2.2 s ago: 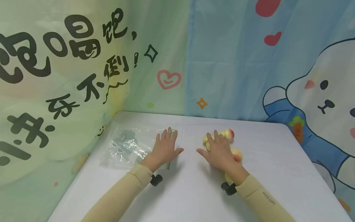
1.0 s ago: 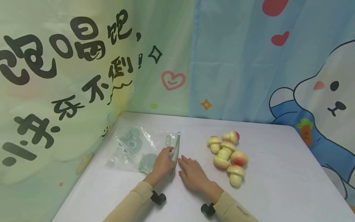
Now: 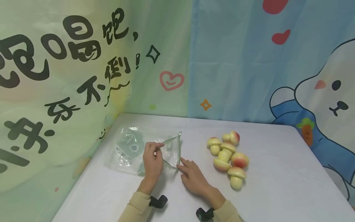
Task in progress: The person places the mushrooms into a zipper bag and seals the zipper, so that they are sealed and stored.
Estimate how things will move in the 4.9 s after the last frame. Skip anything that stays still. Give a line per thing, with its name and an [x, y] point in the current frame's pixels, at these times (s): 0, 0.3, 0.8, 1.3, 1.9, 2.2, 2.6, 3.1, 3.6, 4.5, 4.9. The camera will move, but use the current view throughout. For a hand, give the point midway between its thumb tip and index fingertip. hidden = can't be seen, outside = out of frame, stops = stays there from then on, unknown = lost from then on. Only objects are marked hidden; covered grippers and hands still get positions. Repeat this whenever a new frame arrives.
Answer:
clear zipper bag with green seal: [144, 152] [145, 153] [146, 152] [145, 153] [144, 152] [145, 153] [146, 153] [149, 154] [155, 157] [153, 155] [151, 155]
yellow toy mushroom with red-tipped cap: [222, 162] [222, 162] [222, 162] [222, 162] [216, 161] [214, 160] [207, 155] [192, 160] [186, 163] [183, 162] [178, 158]
left hand: [166, 146] [166, 149] [168, 148] [169, 149] [169, 149] [169, 150] [171, 150] [177, 155] [182, 157] [180, 154] [178, 152]
right hand: [184, 168] [185, 169] [186, 169] [208, 154] [221, 158] [219, 157] [212, 154] [196, 159] [190, 161] [194, 159] [209, 154]

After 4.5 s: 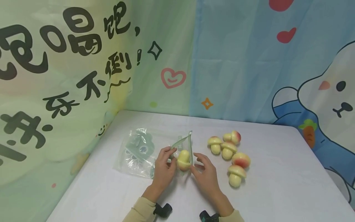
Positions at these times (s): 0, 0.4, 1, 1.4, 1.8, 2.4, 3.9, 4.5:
yellow toy mushroom with red-tipped cap: [241, 160] [241, 160] [241, 160] [241, 159] [240, 159] [244, 159] [218, 150] [196, 156]
right hand: [195, 159] [211, 154] [246, 150] [249, 153] [244, 154] [248, 155] [218, 152] [198, 157]

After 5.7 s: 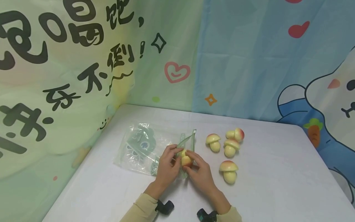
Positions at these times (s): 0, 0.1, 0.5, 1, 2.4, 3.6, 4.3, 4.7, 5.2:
yellow toy mushroom with red-tipped cap: [186, 158] [187, 158] [183, 160] [159, 150] stops
yellow toy mushroom with red-tipped cap: [229, 171] [229, 171] [229, 171] [229, 171] [228, 172] [201, 161] [189, 156] [185, 156] [182, 158]
right hand: [189, 159] [189, 159] [187, 160] [202, 155] [228, 165] [206, 157] [194, 153] [189, 153] [185, 153]

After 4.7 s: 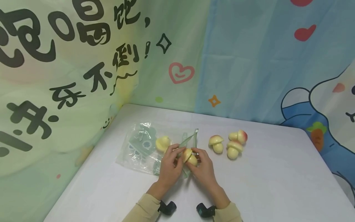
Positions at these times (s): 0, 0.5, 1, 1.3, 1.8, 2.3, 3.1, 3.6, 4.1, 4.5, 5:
yellow toy mushroom with red-tipped cap: [234, 149] [234, 149] [234, 149] [234, 149] [234, 148] [234, 149] [236, 150] [231, 148] [205, 152] [197, 154] [189, 157]
right hand: [193, 154] [189, 154] [200, 150] [220, 144] [241, 145] [236, 146] [239, 147] [235, 148] [209, 150] [202, 152] [193, 156]

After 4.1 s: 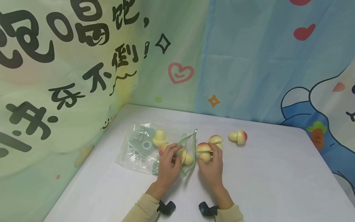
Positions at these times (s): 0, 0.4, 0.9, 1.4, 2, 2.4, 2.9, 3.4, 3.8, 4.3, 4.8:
yellow toy mushroom with red-tipped cap: [204, 152] [196, 154] [188, 157] [186, 160] [184, 161] stops
right hand: [209, 150] [201, 152] [193, 156] [190, 158] [187, 159] [188, 159] [202, 154] [228, 147] [226, 146] [221, 143] [222, 144]

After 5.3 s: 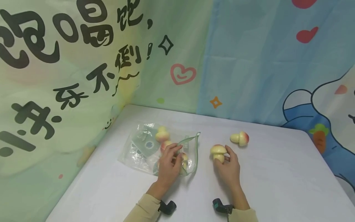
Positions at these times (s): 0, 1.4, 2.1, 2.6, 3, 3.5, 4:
yellow toy mushroom with red-tipped cap: [219, 153] [191, 160] [187, 163] [185, 166] stops
right hand: [224, 152] [195, 158] [191, 160] [191, 162] [193, 160] [217, 151] [243, 144]

